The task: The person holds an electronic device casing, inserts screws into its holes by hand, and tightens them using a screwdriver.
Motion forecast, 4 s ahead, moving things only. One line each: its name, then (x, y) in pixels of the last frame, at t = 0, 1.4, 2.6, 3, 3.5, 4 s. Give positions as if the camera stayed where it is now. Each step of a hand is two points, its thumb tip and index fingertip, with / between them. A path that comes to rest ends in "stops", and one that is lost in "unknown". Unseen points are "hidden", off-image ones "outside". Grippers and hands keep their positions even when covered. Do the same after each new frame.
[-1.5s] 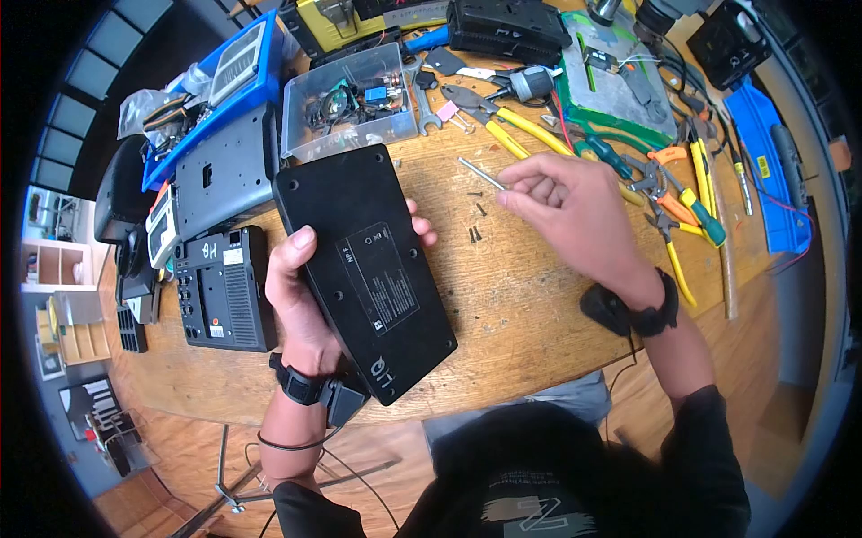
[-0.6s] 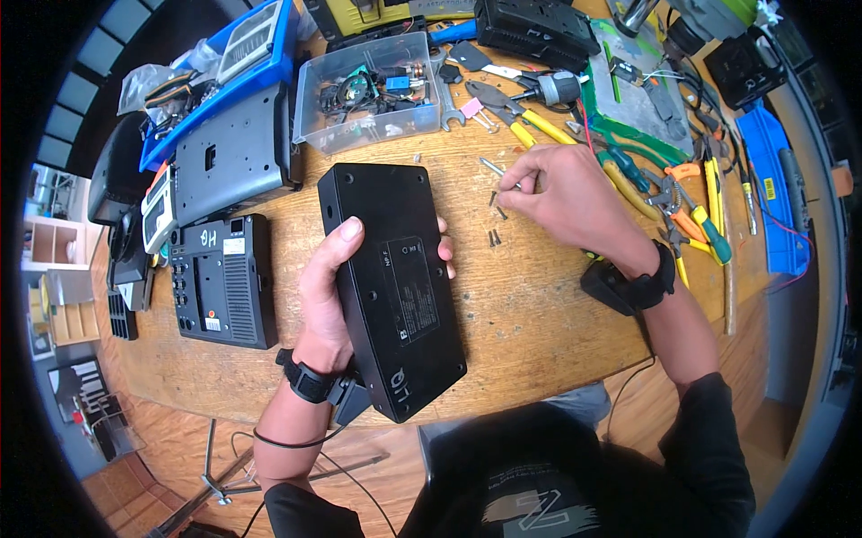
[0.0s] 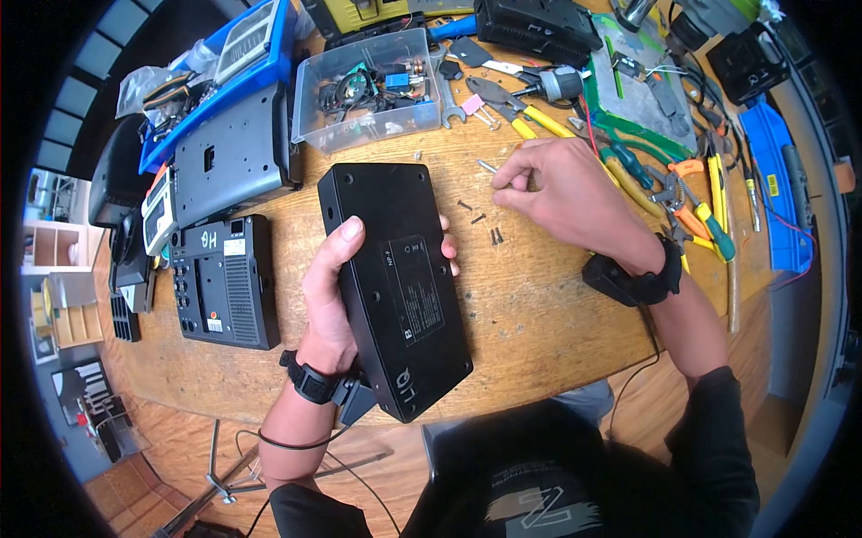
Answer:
black device casing: (396, 285) (400, 289) (395, 302) (389, 304) (374, 284) (377, 277)
small dark screw: (465, 204) (448, 181) (447, 189) (441, 190) (398, 168) (400, 168)
left hand: (345, 214)/(432, 211) (346, 229)/(438, 206) (331, 260)/(446, 209) (334, 270)/(441, 210) (309, 221)/(411, 190) (311, 204)/(403, 181)
right hand: (508, 193)/(511, 185) (455, 179)/(451, 179) (461, 193)/(456, 184) (452, 196)/(450, 187) (503, 205)/(511, 198) (570, 240)/(588, 220)

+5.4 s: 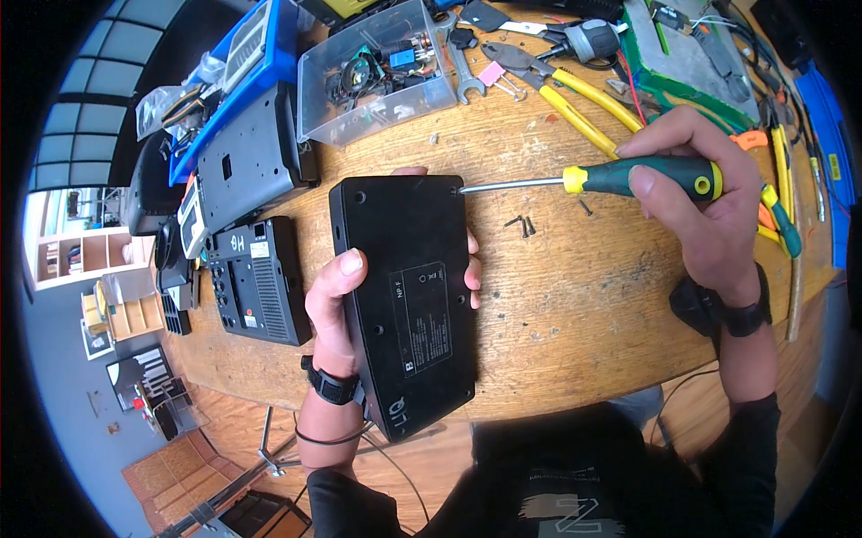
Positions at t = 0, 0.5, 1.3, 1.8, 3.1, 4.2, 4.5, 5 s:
green and yellow screwdriver: (587, 179) (584, 183) (579, 174) stops
left hand: (348, 258)/(423, 171) (347, 249)/(425, 167) (362, 250)/(427, 175) (365, 251)/(427, 174) (366, 263)/(446, 187) (363, 248)/(433, 177) (365, 249)/(436, 181) (369, 254)/(433, 177)
right hand: (635, 181)/(625, 155) (628, 187)/(624, 159) (620, 173)/(624, 137) (632, 192)/(624, 150) (627, 188)/(612, 148) (625, 171)/(615, 126) (617, 156)/(614, 113) (613, 170)/(611, 120)

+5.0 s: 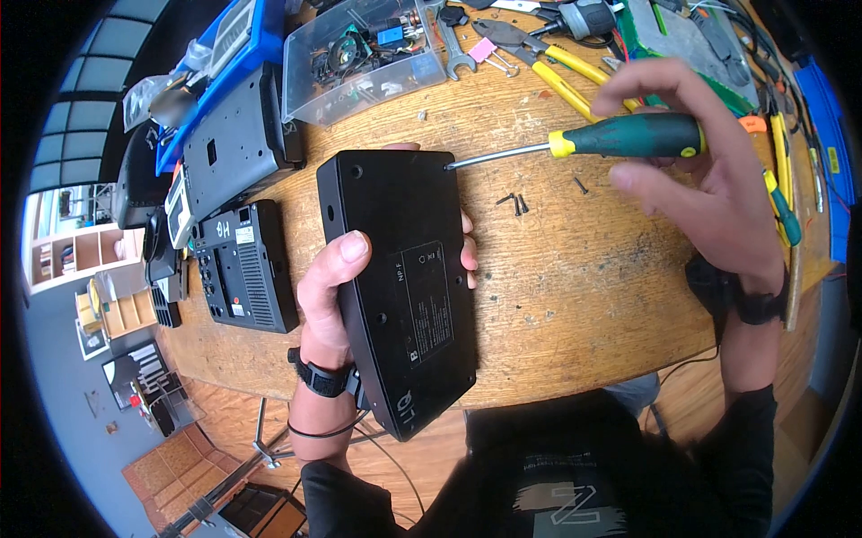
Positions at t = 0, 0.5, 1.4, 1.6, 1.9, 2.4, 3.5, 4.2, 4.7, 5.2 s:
black device casing: (399, 285) (398, 284) (396, 286) (396, 287) (396, 288) (440, 304) (440, 308) (430, 304) (415, 297) (413, 292)
green and yellow screwdriver: (572, 141) (620, 83) (582, 164) (582, 164) (585, 162) (512, 123) (427, 98) (427, 91) (468, 85) (525, 66)
small dark screw: (447, 167) (443, 164) (435, 167) (437, 166) (437, 166) hidden hidden hidden (460, 174) (466, 173)
small dark screw: (580, 184) (580, 184) (580, 184) (580, 184) (580, 191) (480, 194) (389, 186) (374, 194) (360, 180) (353, 178)
left hand: (350, 231)/(421, 153) (333, 221)/(415, 151) (331, 231)/(437, 183) (329, 230)/(436, 182) (332, 228)/(445, 193) (430, 254)/(484, 211) (445, 265)/(472, 195) (426, 261)/(472, 205) (382, 245)/(464, 193) (362, 244)/(466, 190)
right hand: (612, 143)/(609, 91) (638, 152)/(627, 122) (585, 194)/(607, 180) (586, 197)/(608, 185) (592, 194)/(607, 186) (509, 183)/(514, 192) (424, 170)/(454, 177) (420, 174)/(422, 171) (482, 136)/(489, 107) (666, 95)/outside

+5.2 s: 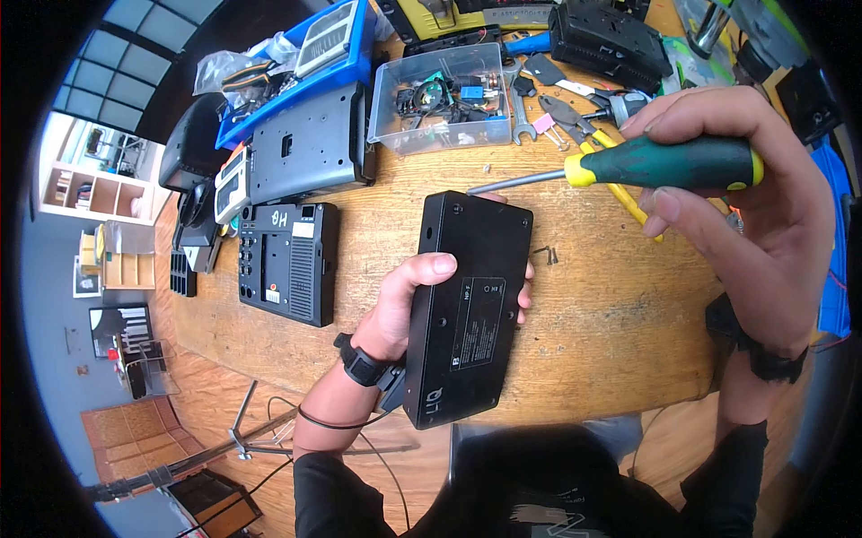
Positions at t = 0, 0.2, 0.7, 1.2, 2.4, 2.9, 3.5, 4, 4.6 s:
black device casing: (469, 305) (469, 306) (469, 307) (471, 310) (472, 311) (472, 313) (475, 313) (472, 313) (429, 292)
green and yellow screwdriver: (595, 168) (588, 182) (579, 184) (579, 201) (578, 201) (582, 199) (584, 198) (578, 203) (639, 150)
small dark screw: (527, 223) (527, 224) (527, 226) (528, 228) (528, 228) (527, 228) (528, 228) (525, 228) (464, 192)
small dark screw: (457, 208) (458, 210) (458, 212) (461, 217) (462, 215) (465, 218) (468, 217) (465, 218) (393, 186)
left hand: (446, 259)/(519, 236) (444, 261)/(520, 245) (444, 261)/(518, 242) (451, 262)/(520, 247) (450, 263)/(517, 244) (457, 275)/(515, 238) (461, 276)/(510, 231) (458, 275)/(521, 244) (386, 227)/(473, 218)
right hand: (670, 195)/(663, 131) (663, 210)/(653, 144) (651, 200)/(646, 146) (637, 234)/(635, 133) (654, 231)/(640, 201) (646, 213)/(641, 174) (639, 219)/(633, 151) (625, 220)/(634, 164) (621, 198)/(615, 200)

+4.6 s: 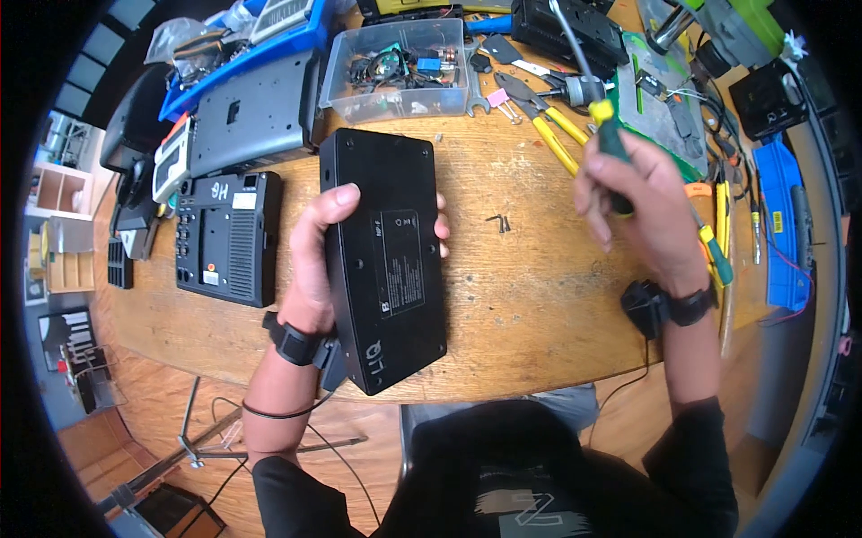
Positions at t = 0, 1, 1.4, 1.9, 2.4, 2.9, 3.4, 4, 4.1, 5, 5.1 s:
green and yellow screwdriver: (603, 117) (524, 193) (509, 188) (462, 214) (452, 205) (497, 178) (550, 206) (534, 213) (529, 218) stops
small dark screw: (506, 223) (513, 214) (490, 223) (452, 242) (445, 240) (439, 234) (431, 231) (447, 229) stops
left hand: (343, 182)/(430, 180) (350, 186)/(430, 184) (351, 177)/(429, 179) (352, 175)/(420, 184) (363, 184)/(411, 191) (352, 173)/(425, 176) (328, 162)/(416, 157) (329, 168)/(416, 163) (324, 166)/(417, 162) (333, 168)/(418, 163) (334, 167)/(416, 164)
right hand: (586, 160)/(577, 164) (519, 222)/(536, 217) (500, 229)/(506, 224) (461, 241)/(473, 237) (454, 236)/(474, 236) (488, 224)/(490, 206) (594, 216)/(591, 172) (582, 225)/(577, 188) (577, 228)/(570, 193) (571, 244)/(567, 204) (568, 224)/(574, 184)

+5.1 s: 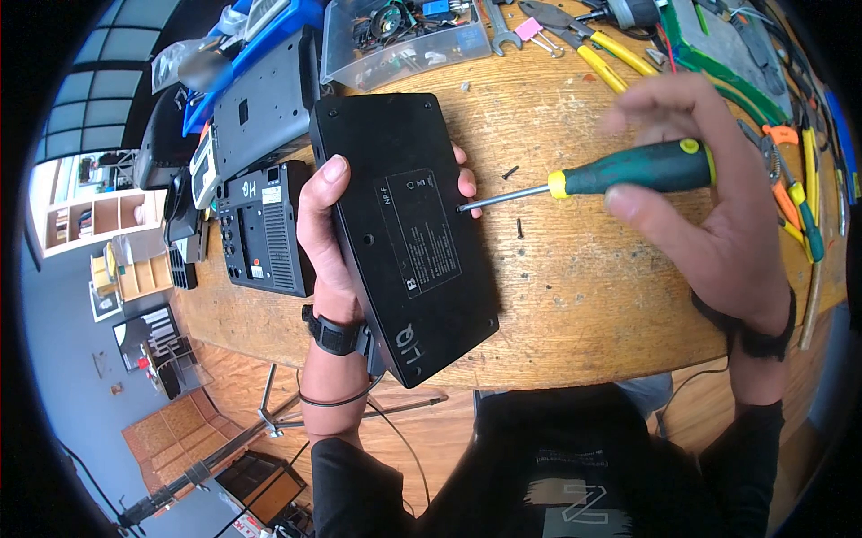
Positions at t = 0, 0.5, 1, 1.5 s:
right hand: (625, 185)/(626, 128) (619, 183)/(618, 133) (616, 158)/(621, 112) (618, 183)/(616, 124)

